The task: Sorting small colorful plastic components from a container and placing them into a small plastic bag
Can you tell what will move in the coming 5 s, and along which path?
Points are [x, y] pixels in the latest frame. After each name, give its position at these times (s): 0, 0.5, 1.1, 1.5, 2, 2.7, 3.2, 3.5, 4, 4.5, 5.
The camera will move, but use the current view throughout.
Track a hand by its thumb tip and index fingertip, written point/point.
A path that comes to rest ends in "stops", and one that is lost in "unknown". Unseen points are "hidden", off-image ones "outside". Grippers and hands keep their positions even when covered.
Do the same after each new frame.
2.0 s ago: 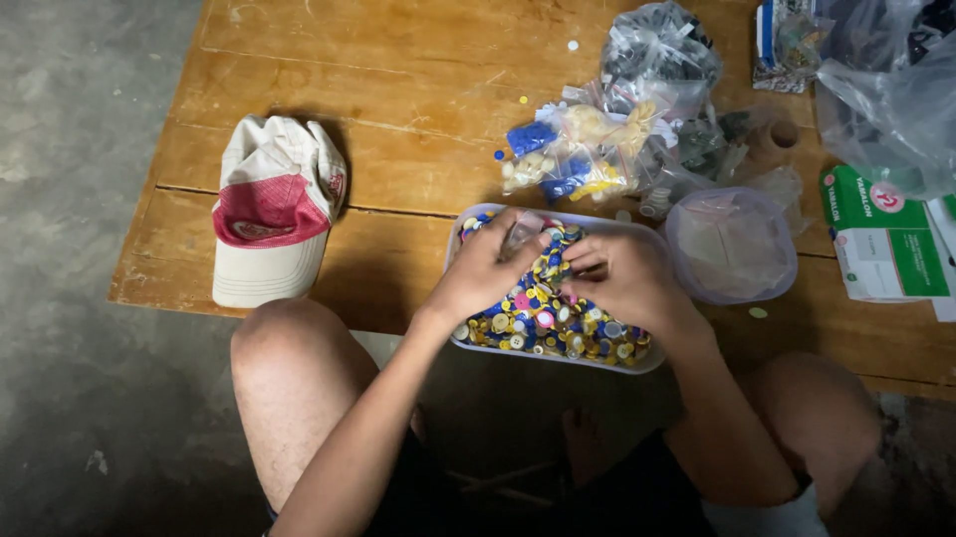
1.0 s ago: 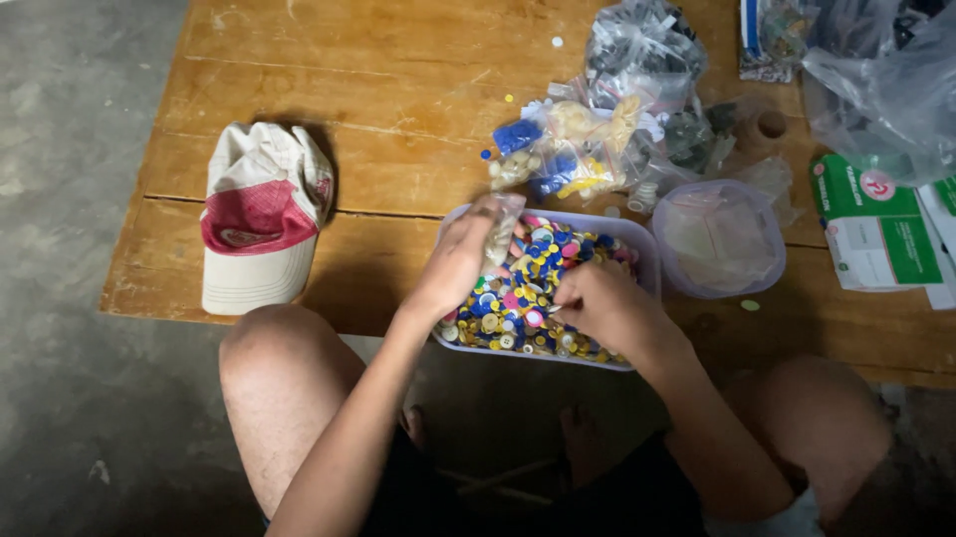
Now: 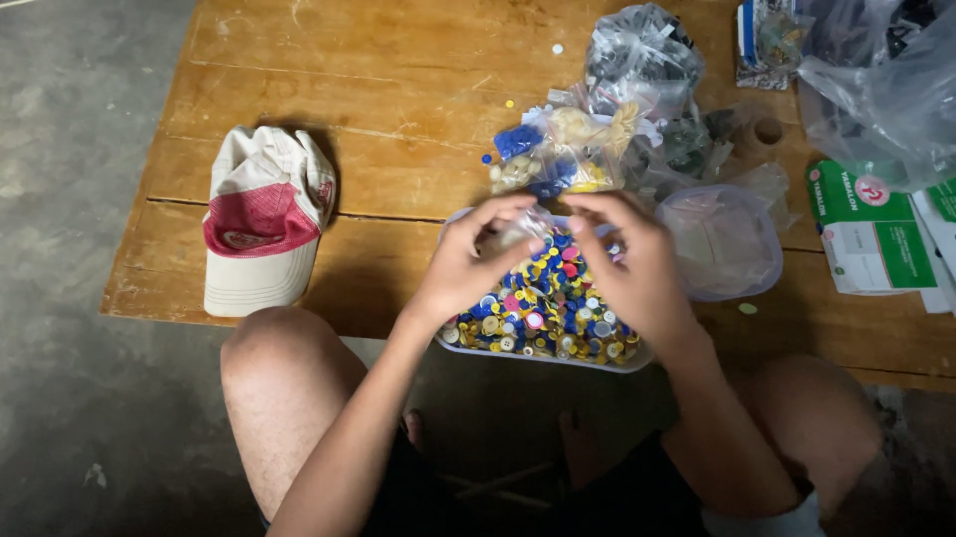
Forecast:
small zip bag of white buttons: [517, 231] [486, 219] [465, 210] [471, 211] [474, 210] [456, 205] [456, 209] [467, 214] [469, 215] [477, 225] [471, 216]
left hand: [546, 247]/[542, 199] [460, 184]/[509, 204] [429, 172]/[488, 182] [436, 171]/[493, 181] [457, 179]/[490, 178] [434, 169]/[475, 170] [435, 172]/[478, 178] [451, 176]/[488, 189] [456, 179]/[487, 193] [508, 240]/[504, 202] [501, 231]/[495, 197]
right hand: [574, 219]/[563, 198] [557, 302]/[598, 285] [487, 327]/[537, 256] [505, 328]/[482, 283] [551, 316]/[534, 277] [454, 333]/[450, 281] [542, 293]/[541, 272] [537, 272]/[539, 248] [506, 249]/[509, 241] [514, 244]/[507, 232] [522, 240]/[516, 225]

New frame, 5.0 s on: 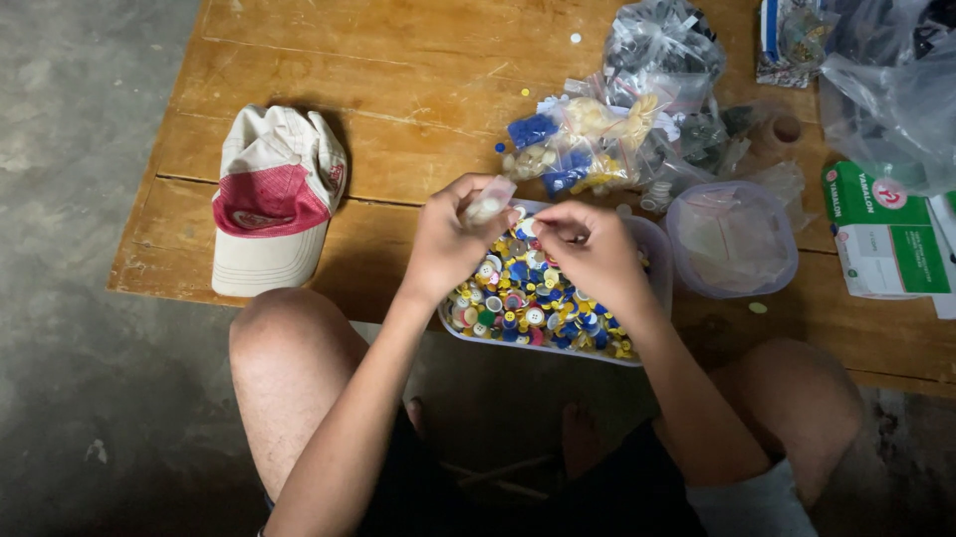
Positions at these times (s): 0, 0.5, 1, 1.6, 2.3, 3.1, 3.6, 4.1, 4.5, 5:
white button: hidden hidden [528, 264] [544, 199] hidden hidden hidden hidden hidden hidden
left hand: [516, 219]/[512, 185] [515, 205]/[510, 183] [518, 208]/[515, 191] [515, 190]/[526, 194] stops
right hand: [537, 229]/[531, 214] [532, 265]/[535, 261] [529, 271]/[529, 259] [556, 209]/[548, 187] [578, 206]/[562, 192] [526, 317]/[533, 316] [482, 305]/[473, 290] [481, 297]/[475, 296] [466, 315]/[463, 302] [470, 300]/[467, 298]

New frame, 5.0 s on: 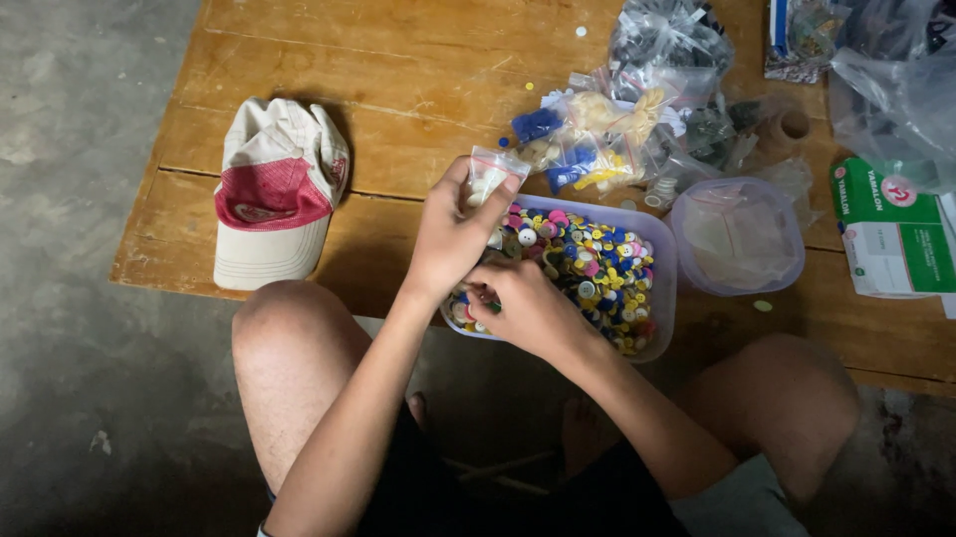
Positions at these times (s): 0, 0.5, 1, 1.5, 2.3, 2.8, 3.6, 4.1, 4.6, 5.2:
small zip bag of white buttons: [491, 180] [492, 180] [480, 174] [533, 220] [524, 208] [513, 206] [565, 160] [565, 174] stops
cream button: hidden hidden [514, 233] [563, 193] [535, 196] hidden hidden hidden hidden hidden
left hand: [511, 181]/[506, 176] [509, 181]/[505, 176] [499, 171]/[498, 162] [552, 236]/[546, 212] [549, 216]/[548, 195] [515, 175]/[532, 175] [545, 230]/[544, 224] [553, 270]/[550, 246] [559, 268]/[553, 251] [554, 219]/[556, 207]
right hand: [471, 295]/[468, 293] [479, 290]/[480, 292] [522, 246]/[515, 235] [569, 207]/[574, 188] [565, 204]/[546, 186] [565, 200]/[559, 190] [585, 163]/[585, 156] [606, 177]/[615, 170] [696, 223]/[696, 245] [586, 203]/[580, 198]

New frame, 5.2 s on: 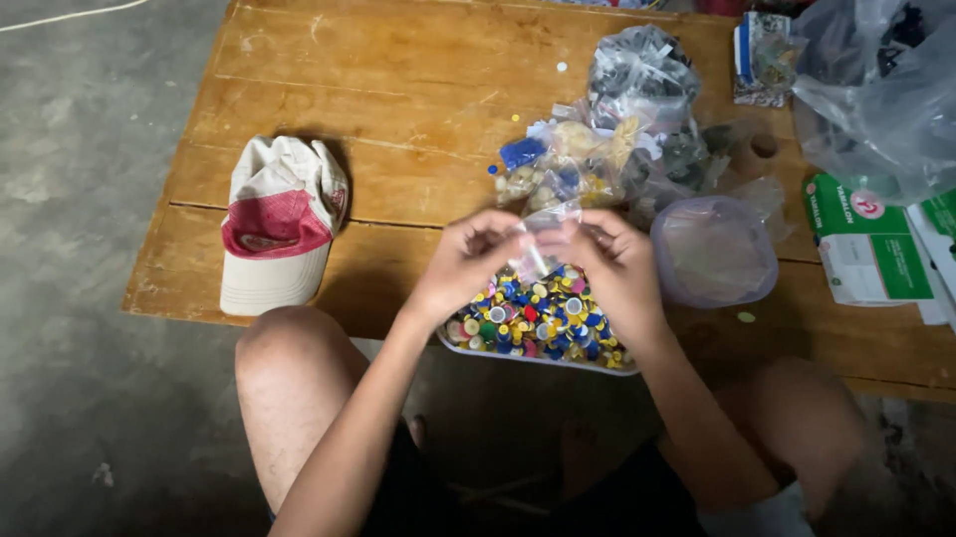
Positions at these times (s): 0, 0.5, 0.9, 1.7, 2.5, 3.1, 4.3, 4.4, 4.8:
small clear zip bag: [542, 239] [510, 237] [500, 238] [485, 262] [518, 255] [516, 267] [500, 259] [511, 281] [527, 279]
left hand: [536, 240]/[538, 228] [513, 240]/[508, 242] [500, 231]/[503, 228] [503, 217]/[516, 195] [531, 255]/[538, 243] [490, 213]/[522, 234] [519, 248]/[518, 265] [528, 279]/[524, 290] [541, 283]/[534, 280]
right hand: [565, 224]/[559, 220] [545, 228]/[546, 218] [524, 242]/[518, 237] [503, 275]/[494, 265] [547, 234]/[542, 230] [566, 269]/[561, 254] [566, 284]/[574, 283] [546, 298]/[585, 287] [521, 325]/[562, 280]

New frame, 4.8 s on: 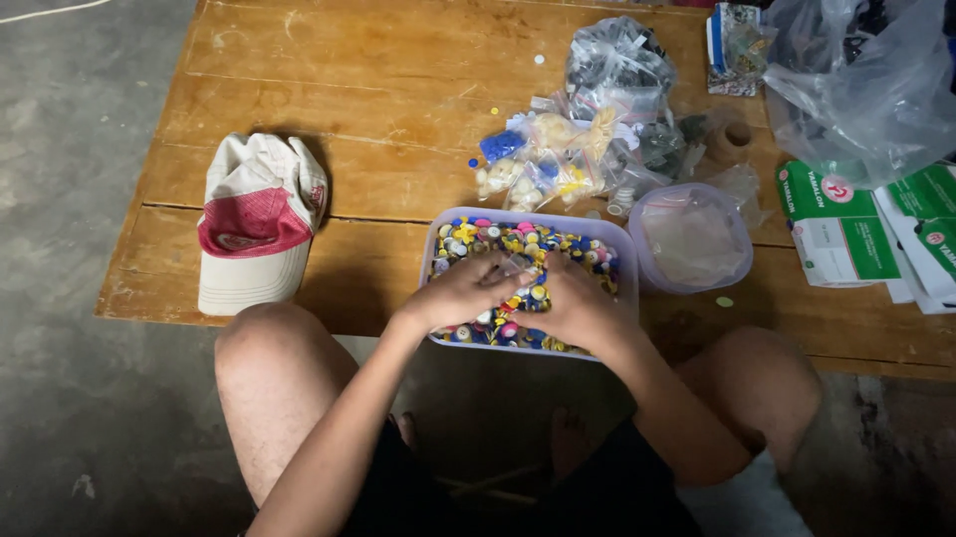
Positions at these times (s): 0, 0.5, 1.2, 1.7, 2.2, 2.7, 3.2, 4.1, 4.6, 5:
small clear zip bag: [509, 270] [491, 247] [475, 224] [473, 227] [479, 237] [471, 227] [488, 254] [466, 234] [481, 245] [480, 248]
bunch of small yellow buttons: hidden hidden hidden hidden hidden hidden hidden [529, 236] [523, 251] [526, 258]
left hand: [523, 273]/[517, 271] [508, 249]/[505, 248] [497, 222]/[493, 218] [491, 231]/[485, 223] [504, 238]/[498, 230] [482, 231]/[484, 225] [493, 264]/[502, 248] [498, 232]/[504, 225] [513, 239]/[522, 229] [506, 249]/[518, 239]
right hand: [506, 316]/[545, 270] [513, 274]/[522, 255] [547, 262]/[524, 236] [538, 260]/[524, 249] [496, 266]/[503, 253] [545, 243]/[532, 234] [536, 280]/[528, 260] [541, 241]/[529, 239] [534, 229]/[501, 240] [534, 225]/[499, 234]

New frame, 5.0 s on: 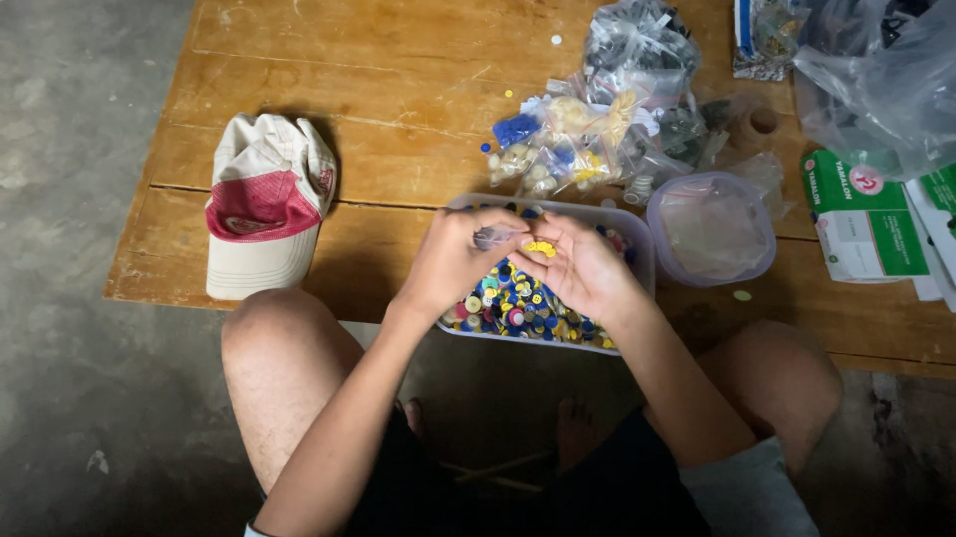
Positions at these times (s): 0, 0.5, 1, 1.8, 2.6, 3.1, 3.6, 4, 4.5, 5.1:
small clear zip bag: [493, 237] [467, 220] [493, 246] [498, 250] [496, 234] [481, 223] [498, 255] [503, 253] [492, 233] [478, 224]
left hand: [520, 239]/[533, 228] [487, 219]/[502, 211] [493, 259]/[505, 250] [498, 256]/[504, 251] [530, 245]/[535, 227] [511, 218]/[503, 214] [494, 264]/[503, 255] [504, 266]/[513, 250] [516, 228]/[525, 218] [511, 218]/[520, 210]
right hand: [548, 214]/[511, 222] [535, 235]/[534, 250] [525, 259]/[520, 258] [531, 256]/[525, 253] [530, 224]/[527, 241] [549, 220]/[519, 222] [526, 267]/[518, 253] [526, 260]/[520, 252] [527, 240]/[522, 239] [525, 235]/[524, 232]

